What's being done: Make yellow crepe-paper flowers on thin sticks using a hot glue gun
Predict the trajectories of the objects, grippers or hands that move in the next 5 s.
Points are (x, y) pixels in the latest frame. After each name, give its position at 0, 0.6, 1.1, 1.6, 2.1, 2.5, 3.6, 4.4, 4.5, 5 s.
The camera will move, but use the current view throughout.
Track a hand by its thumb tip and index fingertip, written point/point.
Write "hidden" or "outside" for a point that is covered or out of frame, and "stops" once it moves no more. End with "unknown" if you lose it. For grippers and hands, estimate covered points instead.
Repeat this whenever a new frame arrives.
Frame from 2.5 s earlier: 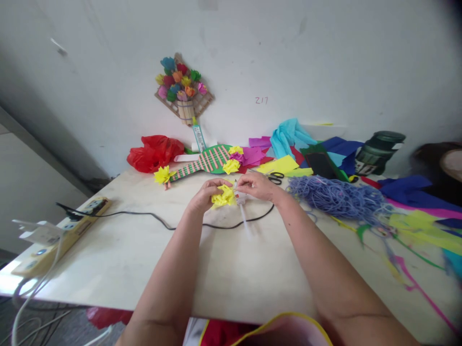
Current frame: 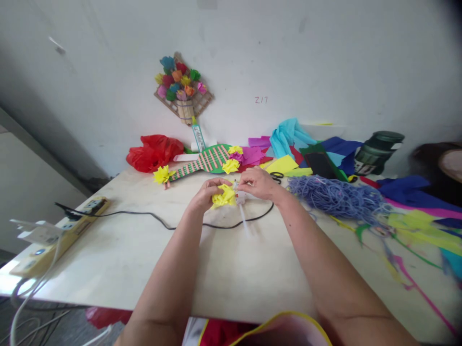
yellow crepe-paper flower: (224, 195) (225, 195) (224, 189) (223, 183) (229, 180) (232, 180) (226, 183) (221, 177) (222, 177) (230, 179)
thin wooden stick: (243, 185) (243, 183) (253, 176) (249, 169) (246, 175) (247, 174) (243, 179) (241, 180) (242, 179) (245, 173)
left hand: (223, 193)/(230, 185) (224, 193)/(231, 186) (223, 188)/(228, 180) (221, 182)/(222, 174) (227, 180)/(224, 172) (225, 182)/(226, 171) (215, 168)/(231, 171) (214, 171)/(221, 167) (215, 172)/(222, 167) (223, 176)/(230, 168)
right hand: (236, 187)/(242, 190) (237, 184)/(240, 188) (246, 176)/(248, 180) (244, 174)/(253, 181) (240, 181)/(250, 185) (244, 180)/(248, 185) (238, 181)/(239, 181) (236, 180)/(244, 189) (235, 181)/(242, 189) (241, 180)/(243, 187)

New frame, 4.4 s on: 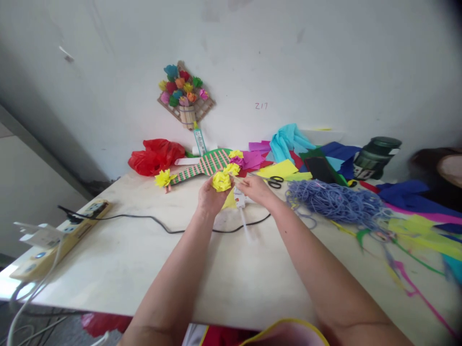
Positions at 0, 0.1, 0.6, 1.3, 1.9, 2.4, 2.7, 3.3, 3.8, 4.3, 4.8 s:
yellow crepe-paper flower: (222, 181) (223, 181) (231, 183) (233, 190) (223, 184) stops
thin wooden stick: (242, 184) (243, 183) (246, 177) (246, 181) (249, 181) (257, 186) stops
left hand: (215, 175)/(222, 171) (216, 176)/(224, 171) (224, 180)/(231, 172) (235, 191)/(233, 182) (224, 182)/(219, 177) stops

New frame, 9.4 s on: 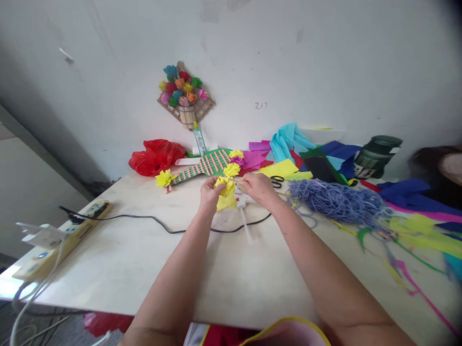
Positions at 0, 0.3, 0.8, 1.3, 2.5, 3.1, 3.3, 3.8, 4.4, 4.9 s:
right hand: (240, 181)/(242, 185) (243, 181)/(244, 183) (241, 181)/(243, 183) (244, 180)/(245, 182) (250, 178)/(250, 181) (250, 178)/(250, 181) (251, 180)/(250, 182) (249, 183)/(249, 186) (247, 184)/(249, 188) (246, 183)/(246, 184)

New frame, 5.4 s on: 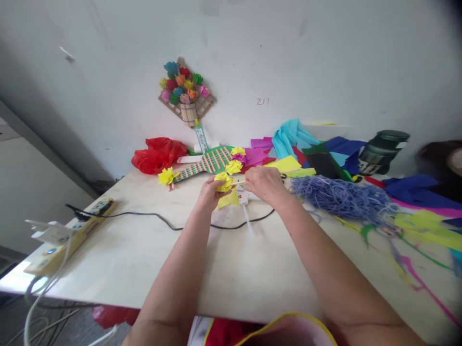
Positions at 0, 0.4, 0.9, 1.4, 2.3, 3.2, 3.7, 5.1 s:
thin wooden stick: (251, 181) (253, 182) (253, 183) (251, 182) (250, 182) (252, 177) (261, 173) (262, 172)
left hand: (226, 182)/(225, 177) (227, 183)/(226, 176) (226, 183)/(227, 177) (226, 183)/(226, 177) (220, 178)/(226, 172) (215, 175)/(227, 175) (215, 176)/(227, 176) (224, 176)/(219, 164)
right hand: (247, 180)/(247, 181) (244, 181)/(248, 183) (246, 182)/(249, 184) (244, 182)/(247, 185) (243, 184)/(246, 187) (239, 186)/(245, 192) (236, 189)/(226, 181) (238, 179)/(230, 172)

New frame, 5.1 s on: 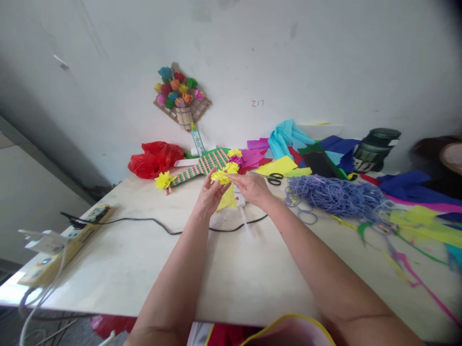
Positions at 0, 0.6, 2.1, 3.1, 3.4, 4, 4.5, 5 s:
yellow crepe-paper flower: (220, 177) (219, 180) (219, 182) (228, 174) (227, 174) (221, 176) (231, 168) (229, 172)
thin wooden stick: (258, 174) (258, 175) (257, 175) (253, 179) (253, 178) (258, 175) (255, 192) (254, 195)
left hand: (220, 179)/(214, 167) (200, 174)/(215, 166) (201, 171)/(222, 171) (227, 183)/(221, 178) (226, 184)/(221, 179) (223, 184)/(216, 179) (211, 180)/(210, 177) (220, 182)/(216, 175)

